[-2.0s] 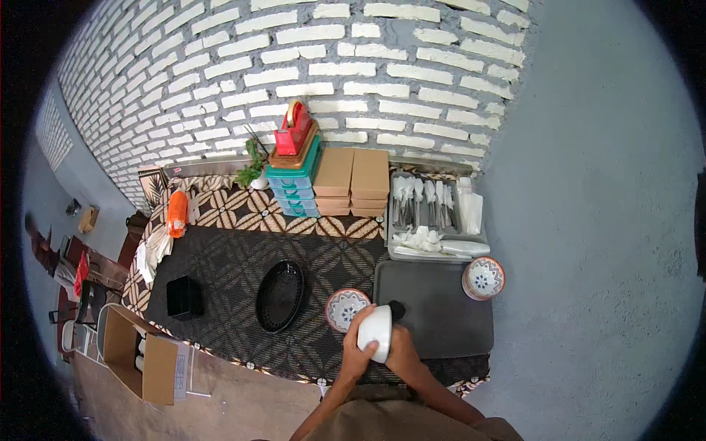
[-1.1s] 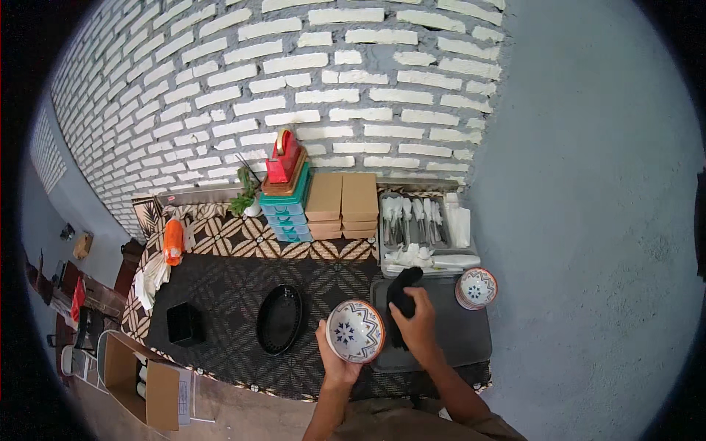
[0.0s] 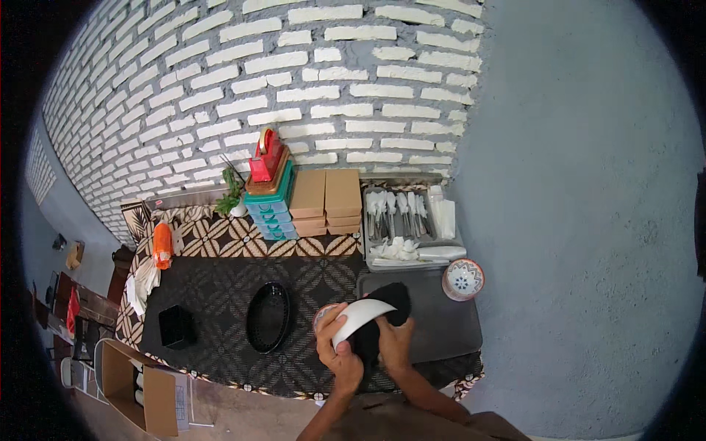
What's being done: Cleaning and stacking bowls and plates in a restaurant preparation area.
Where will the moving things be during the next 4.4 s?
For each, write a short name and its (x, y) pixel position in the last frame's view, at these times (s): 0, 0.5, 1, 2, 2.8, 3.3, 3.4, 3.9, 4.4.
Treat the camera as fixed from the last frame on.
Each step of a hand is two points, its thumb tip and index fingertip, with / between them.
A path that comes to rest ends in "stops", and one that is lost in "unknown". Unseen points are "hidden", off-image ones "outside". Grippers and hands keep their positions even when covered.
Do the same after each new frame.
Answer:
white patterned bowl with orange rim: (361, 320) (374, 319) (393, 318) (465, 276) stops
white patterned bowl with orange rim: (325, 316) (325, 316) (325, 316) (325, 316) (325, 316) (350, 322) (367, 320) (403, 333) (370, 337)
black wiping cloth: (382, 314) (390, 318) (411, 313) (435, 340) (435, 340) (435, 340) (435, 340) (438, 339) (395, 319)
left hand: (345, 339)/(345, 317) (353, 334)/(346, 325) (397, 332)/(385, 310) (441, 279)/(440, 270) (305, 331)/(303, 324) (326, 325)/(345, 314) (340, 324)/(363, 313) (373, 325)/(397, 321) (356, 331)/(372, 320)
right hand: (374, 313)/(381, 304) (379, 315)/(383, 307) (388, 317)/(397, 305) (448, 303)/(483, 290) (360, 329)/(360, 317) (371, 337)/(378, 317) (386, 337)/(394, 318) (442, 340)/(469, 329) (376, 345)/(382, 328)

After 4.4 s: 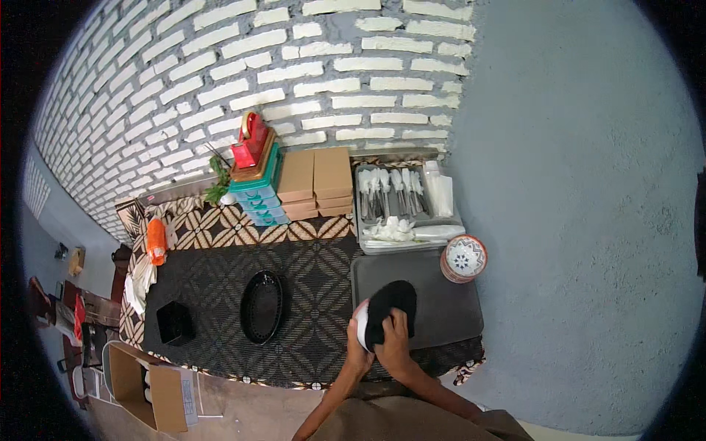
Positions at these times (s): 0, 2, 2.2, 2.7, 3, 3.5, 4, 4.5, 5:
white patterned bowl with orange rim: (365, 326) (346, 331) (349, 326) (369, 321) (370, 310) (379, 303) (407, 275) (449, 254) (468, 256)
black wiping cloth: (392, 305) (376, 302) (374, 297) (385, 296) (391, 293) (392, 298) (381, 314) (397, 337) (397, 337)
left hand: (351, 319)/(369, 306) (350, 320)/(347, 309) (353, 325)/(348, 307) (370, 323)/(363, 304) (345, 307)/(351, 292) (355, 304)/(357, 293) (387, 278)/(389, 266) (409, 253)/(411, 250) (437, 259)/(438, 252)
right hand: (374, 333)/(379, 315) (367, 321)/(370, 297) (366, 312)/(378, 285) (374, 313)/(390, 291) (381, 302)/(389, 289) (387, 297)/(393, 292) (398, 295)/(403, 289) (430, 289)/(470, 265) (448, 287)/(486, 268)

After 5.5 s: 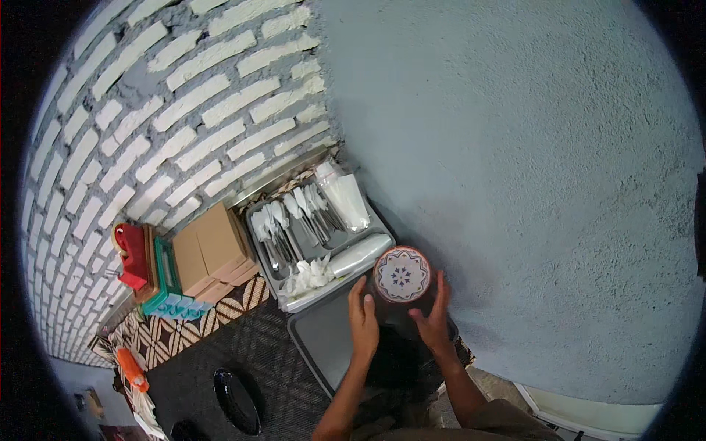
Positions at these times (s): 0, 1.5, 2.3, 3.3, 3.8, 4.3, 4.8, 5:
black wiping cloth: (394, 358) (394, 358) (394, 358) (339, 358) (280, 389) (253, 399) (241, 392) (253, 366)
black oval plastic basket: hidden (243, 394) (257, 398) (287, 409) (282, 428) (259, 425) (271, 427) (249, 424)
stack of black oval plastic baskets: (237, 401) (246, 400) (258, 403) hidden hidden hidden hidden hidden
left hand: (367, 298)/(362, 282) (236, 413)/(225, 402) (253, 410)/(240, 398) (261, 418)/(268, 406) (260, 431)/(262, 416) (239, 428)/(248, 410) (260, 427)/(270, 420) (233, 434)/(233, 416)
right hand: (402, 315)/(440, 275) (258, 388)/(251, 377) (279, 407)/(278, 389) (328, 367)/(345, 344) (291, 421)/(275, 395) (268, 440)/(237, 423) (253, 424)/(243, 404) (255, 390)/(277, 369)

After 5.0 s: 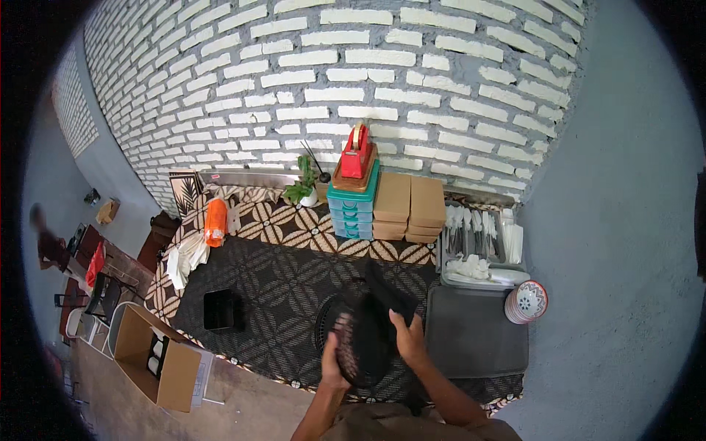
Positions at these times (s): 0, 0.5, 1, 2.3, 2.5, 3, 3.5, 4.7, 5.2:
black wiping cloth: (389, 298) (373, 300) (401, 322) (375, 382) (382, 361) (372, 377) stops
black oval plastic basket: (361, 334) (361, 344) (409, 332) (366, 323) (342, 314) (414, 335) (472, 315) (472, 307) (472, 307)
black oval plastic basket: (324, 321) (324, 321) (324, 321) (324, 321) (324, 321) (324, 321) (324, 321) (339, 328) (342, 326)
left hand: (334, 333)/(350, 319) (341, 328)/(360, 316) (386, 341)/(369, 309) (361, 351)/(348, 298) (327, 331)/(330, 297) (381, 313)/(406, 324) (434, 318)/(429, 310) (323, 347)/(311, 334) (332, 343)/(317, 326)
right hand: (390, 312)/(405, 313) (358, 344)/(367, 309) (387, 343)/(410, 317) (354, 367)/(359, 357) (367, 367)/(379, 358) (431, 339)/(442, 326) (470, 337)/(483, 336) (355, 345)/(362, 329) (359, 363)/(385, 339)

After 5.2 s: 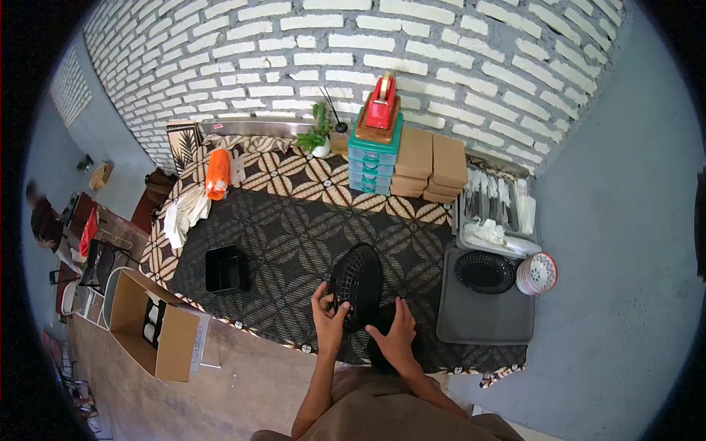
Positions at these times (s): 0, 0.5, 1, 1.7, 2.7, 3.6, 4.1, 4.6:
black wiping cloth: (384, 336) (389, 337) (394, 336) (406, 271) (386, 298) (422, 262) (401, 299) (394, 306)
black oval plastic basket: (356, 286) (346, 295) (351, 301) (382, 308) (369, 250) (415, 266) (405, 263) (399, 266)
left hand: (346, 304)/(330, 286) (318, 304)/(332, 294) (321, 310)/(338, 298) (364, 304)/(380, 300) (342, 259)/(369, 245) (433, 306)/(399, 261) (383, 296)/(382, 262) (388, 300)/(367, 248)
right hand: (372, 326)/(399, 300) (389, 337)/(394, 325) (398, 329)/(405, 317) (392, 294)/(408, 268) (380, 324)/(387, 295) (419, 291)/(426, 273) (393, 303)/(401, 280) (382, 320)/(386, 303)

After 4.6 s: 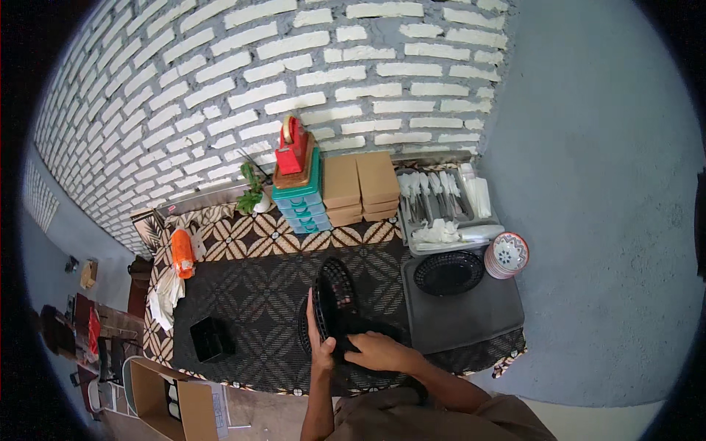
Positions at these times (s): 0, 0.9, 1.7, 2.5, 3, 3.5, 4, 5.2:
black wiping cloth: (366, 333) (379, 375) (379, 375) (379, 375) (373, 364) (382, 297) (354, 287) (404, 266)
black oval plastic basket: (335, 304) (447, 275) stops
black oval plastic basket: (304, 324) (304, 324) (304, 324) (322, 325) (326, 323) (340, 319) (347, 328) (371, 311)
left hand: (333, 338)/(310, 293) (403, 276)/(405, 274) (408, 291)/(401, 276) (324, 347)/(311, 336) (321, 341)/(305, 333) (311, 339)/(322, 330) (329, 331)/(344, 324) (331, 324)/(330, 305)
right hand: (347, 353)/(351, 335) (459, 293)/(475, 287) (465, 298)/(480, 295) (343, 345)/(344, 322) (361, 351)/(375, 343) (376, 321)/(385, 297) (348, 320)/(351, 286) (408, 265)/(394, 269)

